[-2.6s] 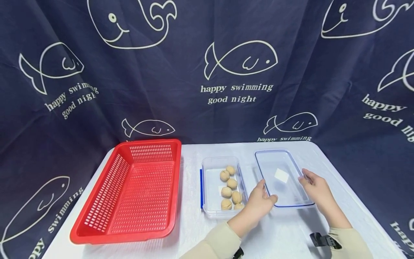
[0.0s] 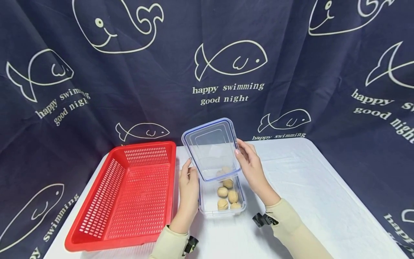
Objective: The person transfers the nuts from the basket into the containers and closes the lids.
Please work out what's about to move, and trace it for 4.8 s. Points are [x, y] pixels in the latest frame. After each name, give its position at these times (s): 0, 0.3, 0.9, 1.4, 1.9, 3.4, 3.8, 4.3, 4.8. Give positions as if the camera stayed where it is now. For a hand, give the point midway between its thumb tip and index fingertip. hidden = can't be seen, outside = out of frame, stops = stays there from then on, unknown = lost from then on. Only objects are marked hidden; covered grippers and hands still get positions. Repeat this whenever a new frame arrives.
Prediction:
clear plastic lid with blue rim: [212, 150] [212, 151] [219, 165] [218, 172] [220, 178] stops
left hand: [195, 164] [193, 163] [195, 166] [202, 175] [207, 181] [205, 184] [200, 187] [204, 187] [204, 186]
right hand: [241, 145] [243, 147] [241, 154] [239, 165] [239, 173] [241, 178] stops

